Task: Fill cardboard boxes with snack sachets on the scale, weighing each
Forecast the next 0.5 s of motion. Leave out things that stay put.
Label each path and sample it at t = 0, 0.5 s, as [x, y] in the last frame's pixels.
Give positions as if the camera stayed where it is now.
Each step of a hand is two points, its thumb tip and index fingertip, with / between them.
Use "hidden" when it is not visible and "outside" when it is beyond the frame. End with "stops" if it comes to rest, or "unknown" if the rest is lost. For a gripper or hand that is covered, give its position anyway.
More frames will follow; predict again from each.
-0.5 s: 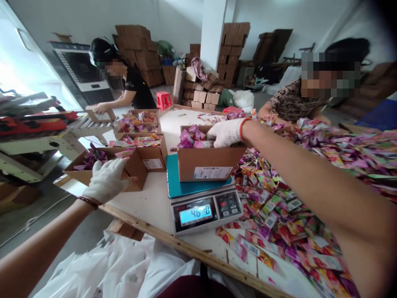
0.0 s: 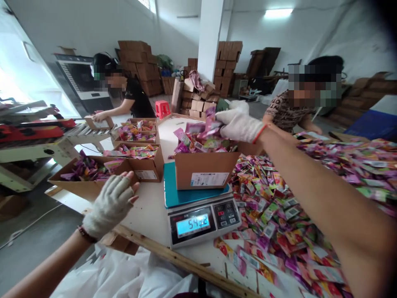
left hand: [134, 194]/[137, 186] [143, 208]/[144, 208]

